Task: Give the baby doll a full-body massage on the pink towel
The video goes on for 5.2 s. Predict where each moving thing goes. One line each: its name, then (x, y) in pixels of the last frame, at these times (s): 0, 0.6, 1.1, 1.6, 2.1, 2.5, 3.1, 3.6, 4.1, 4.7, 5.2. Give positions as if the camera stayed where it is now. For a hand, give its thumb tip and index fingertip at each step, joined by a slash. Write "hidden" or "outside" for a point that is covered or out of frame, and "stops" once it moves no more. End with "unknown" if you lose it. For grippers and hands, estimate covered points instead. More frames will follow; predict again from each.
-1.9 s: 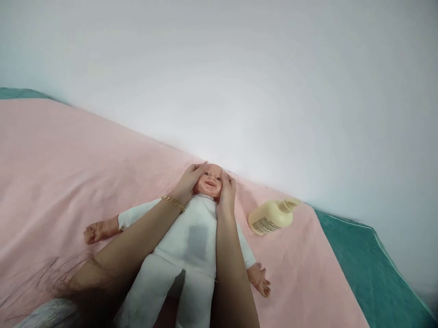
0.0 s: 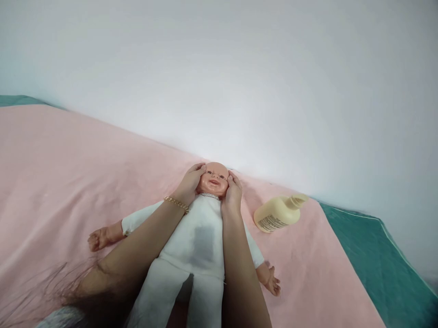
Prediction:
left hand: (209, 165)/(210, 165) (214, 166)/(208, 166) (207, 165)/(208, 167) (214, 167)/(207, 166) (207, 165)/(208, 165) (216, 167)/(206, 165) (210, 165)/(207, 166) (207, 165)/(208, 165) (203, 163)/(193, 154) (214, 187)/(207, 166) (205, 178)/(203, 165)
right hand: (228, 174)/(228, 171) (225, 172)/(228, 172) (229, 174)/(228, 171) (222, 170)/(227, 172) (228, 174)/(228, 171) (223, 170)/(226, 171) (226, 172)/(227, 171) (228, 174)/(228, 170) (229, 186)/(233, 176) (217, 187)/(231, 176) (230, 184)/(231, 177)

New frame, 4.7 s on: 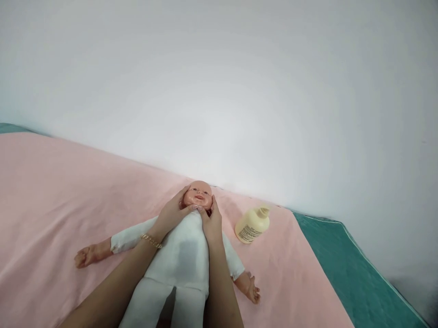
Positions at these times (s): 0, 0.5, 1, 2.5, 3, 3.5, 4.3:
left hand: (197, 203)/(191, 185) (189, 196)/(187, 184) (195, 202)/(187, 185) (188, 195)/(187, 184) (195, 202)/(188, 184) (189, 196)/(187, 185) (195, 202)/(187, 185)
right hand: (200, 204)/(213, 193) (211, 200)/(213, 194) (199, 203)/(213, 193) (209, 200)/(212, 193) (198, 203)/(213, 193) (207, 200)/(214, 192) (199, 202)/(213, 193)

